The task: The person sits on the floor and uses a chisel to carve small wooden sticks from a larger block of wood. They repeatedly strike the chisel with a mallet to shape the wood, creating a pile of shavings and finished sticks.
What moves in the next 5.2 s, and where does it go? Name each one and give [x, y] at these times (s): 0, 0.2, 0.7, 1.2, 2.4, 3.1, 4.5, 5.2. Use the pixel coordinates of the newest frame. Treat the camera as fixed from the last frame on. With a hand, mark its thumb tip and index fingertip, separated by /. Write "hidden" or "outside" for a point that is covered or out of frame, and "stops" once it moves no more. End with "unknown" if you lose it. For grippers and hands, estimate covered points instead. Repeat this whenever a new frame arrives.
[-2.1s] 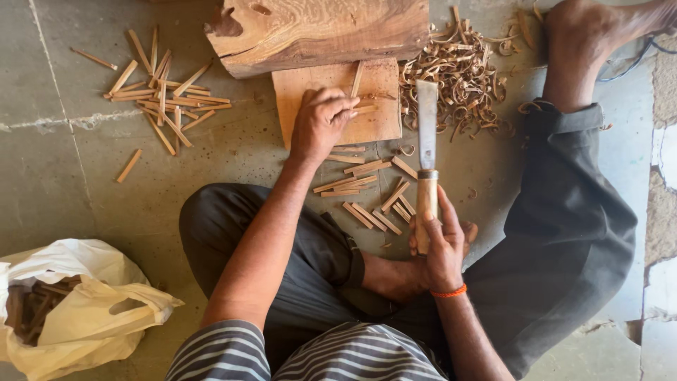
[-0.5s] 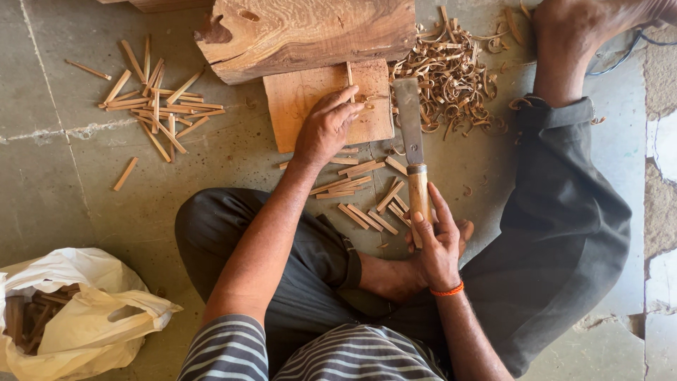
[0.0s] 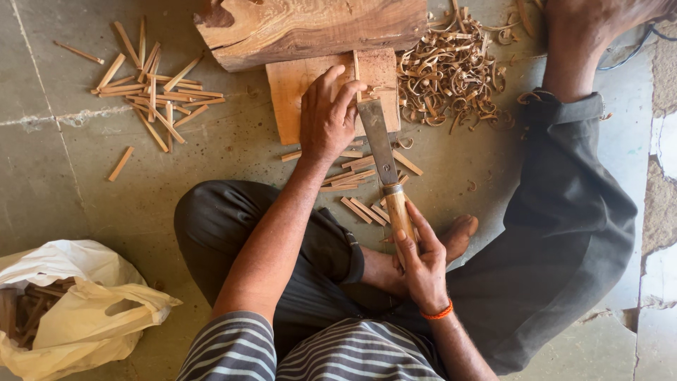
wide chisel with wooden handle: [391, 186] [385, 185] [374, 131] [421, 165] [395, 188] [393, 176] [395, 132] [440, 153]
thin pale wooden stick: [357, 74] [356, 71] [356, 72] [356, 73] [356, 74] [360, 72] [317, 80] [349, 76]
left hand: [353, 104]/[360, 84] [355, 101]/[361, 101] [358, 104]/[363, 92] [367, 105]/[361, 91] [357, 103]/[366, 93] [360, 102]/[367, 105] [335, 109]/[324, 110] [360, 106]/[355, 89]
right hand: [400, 234]/[409, 203] [390, 234]/[401, 205] [379, 178]/[390, 150] [424, 211]/[431, 185] [402, 237]/[411, 207] [402, 217]/[410, 189] [415, 179]/[423, 151] [450, 197]/[460, 174]

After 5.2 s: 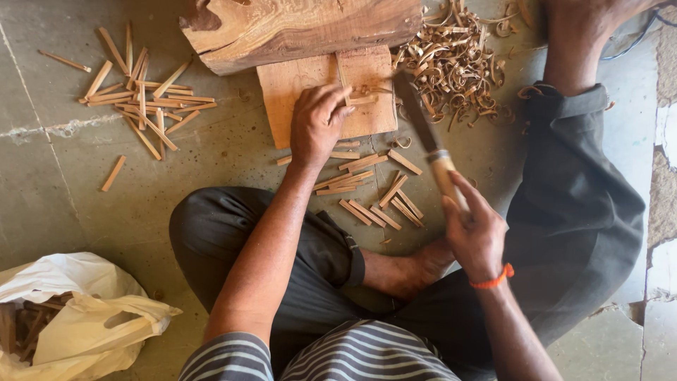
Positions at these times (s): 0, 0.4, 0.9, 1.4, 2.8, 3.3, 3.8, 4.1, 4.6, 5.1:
wide chisel with wooden handle: [437, 155] [407, 181] [389, 191] [388, 188] [412, 163] [391, 189] [369, 146] [367, 142] [420, 196] [427, 178]
left hand: [354, 107]/[348, 89] [356, 109]/[349, 83] [346, 106]/[349, 94] [348, 105]/[351, 104] [356, 105]/[356, 95] [353, 107]/[358, 99] [355, 108]/[355, 98] [353, 106]/[353, 98] [330, 87]/[327, 84] [357, 90]/[351, 87]
right hand: [447, 200]/[457, 176] [422, 230]/[429, 201] [402, 239]/[410, 210] [399, 239]/[407, 210] [418, 214]/[428, 184] [398, 237]/[409, 205] [371, 189]/[385, 155] [371, 185]/[386, 155] [424, 240]/[434, 212] [428, 226]/[440, 196]

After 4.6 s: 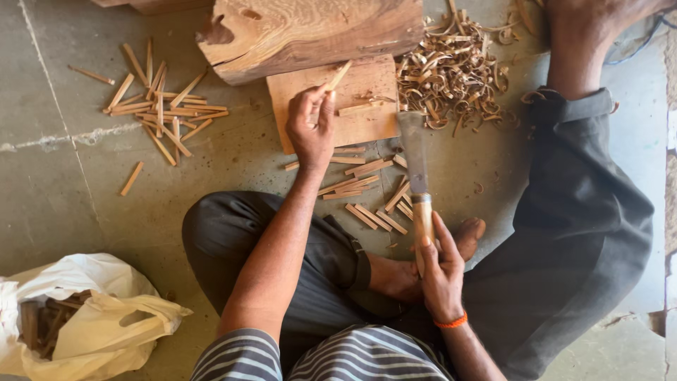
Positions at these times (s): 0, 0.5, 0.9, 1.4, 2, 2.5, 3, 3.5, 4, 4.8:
wide chisel with wooden handle: [421, 197] [426, 179] [399, 153] [388, 159] [377, 165] [371, 140] [417, 180] [414, 208] [416, 208] [478, 187]
thin pale wooden stick: [336, 79] [351, 80] [352, 81] [347, 81] [345, 80] [316, 75] [284, 70] [139, 76] stops
small bunch of wooden sticks: [349, 187] [349, 187] [349, 187] [349, 187] [349, 187] [349, 187] [349, 187] [349, 187] [349, 187] [362, 177]
left hand: [331, 93]/[328, 91] [357, 96]/[351, 92] [363, 112]/[352, 103] [359, 111]/[347, 104] [352, 109]/[351, 100] [352, 110]/[351, 98] [269, 92]/[264, 90] [409, 93]/[403, 93] [380, 93]/[379, 96] [344, 191]/[347, 178]
right hand: [425, 240]/[436, 213] [429, 226]/[441, 197] [411, 199]/[416, 172] [399, 204]/[404, 178] [386, 207]/[395, 179] [379, 183]/[388, 157] [424, 229]/[429, 199] [420, 248]/[424, 220] [423, 248]/[424, 218] [467, 224]/[473, 199]

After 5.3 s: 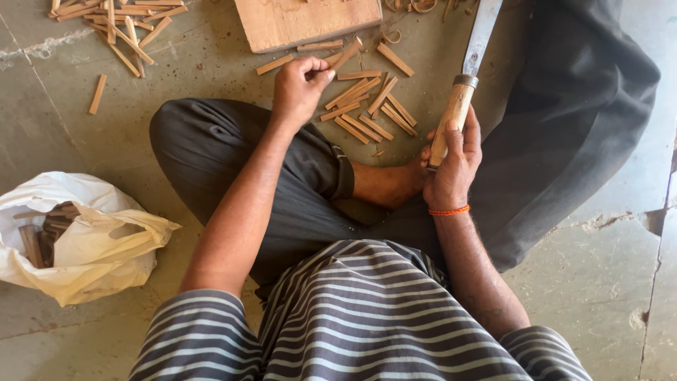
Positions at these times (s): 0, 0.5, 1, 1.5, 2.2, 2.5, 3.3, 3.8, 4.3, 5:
wide chisel with wooden handle: [465, 80] [456, 85] [456, 80] [426, 81] [378, 78] [363, 76] [413, 64] [386, 79] [379, 81] [372, 77]
thin brown wooden stick: [345, 57] [342, 36] outside outside outside outside outside outside outside outside
left hand: [333, 74]/[330, 70] [337, 60]/[324, 18] outside [354, 9]/outside outside outside outside outside outside outside
right hand: [452, 125]/[462, 102] [444, 127]/[454, 105] [445, 118]/[456, 99] [420, 130]/[437, 99] [392, 123]/[398, 98] [370, 120]/[382, 91] [415, 111]/[424, 85] [395, 127]/[405, 100] [390, 130]/[399, 102] [375, 115]/[386, 90]

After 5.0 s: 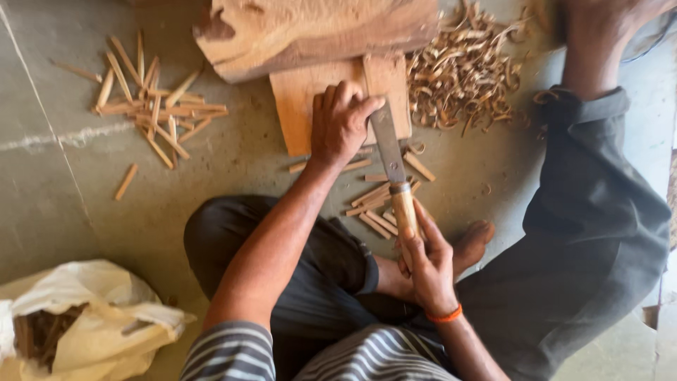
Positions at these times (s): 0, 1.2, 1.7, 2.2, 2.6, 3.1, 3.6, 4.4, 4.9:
wide chisel with wooden handle: [400, 187] [432, 175] [417, 195] [403, 186] [396, 172] [433, 169] [407, 184] [418, 160] [410, 185]
left hand: [366, 104]/[378, 104] [369, 108]/[377, 100] [373, 109]/[375, 78] [365, 104]/[373, 105] [361, 105]/[373, 108] [373, 109]/[372, 98] [365, 110]/[374, 94] [373, 107]/[372, 83] [367, 106]/[364, 81]
right hand: [405, 227]/[412, 197] [441, 221]/[445, 194] [426, 243]/[433, 211] [410, 230]/[418, 200] [403, 210]/[410, 179] [445, 218]/[443, 189] [421, 232]/[425, 203] [425, 205]/[423, 177] [423, 236]/[428, 205]

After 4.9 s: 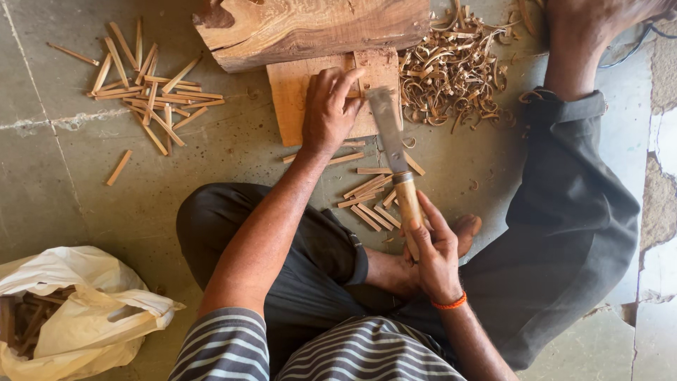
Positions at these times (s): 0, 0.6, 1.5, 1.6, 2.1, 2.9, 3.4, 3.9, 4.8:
wide chisel with wooden handle: [402, 177] [384, 138] [421, 172] [415, 171] [406, 172] [393, 174] [376, 155] [369, 133] [386, 164]
thin brown wooden stick: [358, 73] [352, 82] [344, 96] [345, 93] [353, 78] [344, 75] stops
left hand: [361, 99]/[358, 74] [361, 94]/[364, 88] [338, 70]/[330, 64] [345, 78]/[335, 74] [362, 109]/[360, 93] [348, 104]/[342, 80] [350, 101]/[353, 96] [348, 91]/[351, 84] [350, 97]/[346, 86]
right hand: [414, 226]/[419, 197] [391, 184]/[399, 157] [427, 216]/[431, 190] [423, 215]/[428, 188] [410, 217]/[419, 189] [400, 219]/[408, 190] [384, 198]/[391, 171] [376, 180]/[384, 153] [395, 207]/[403, 178]

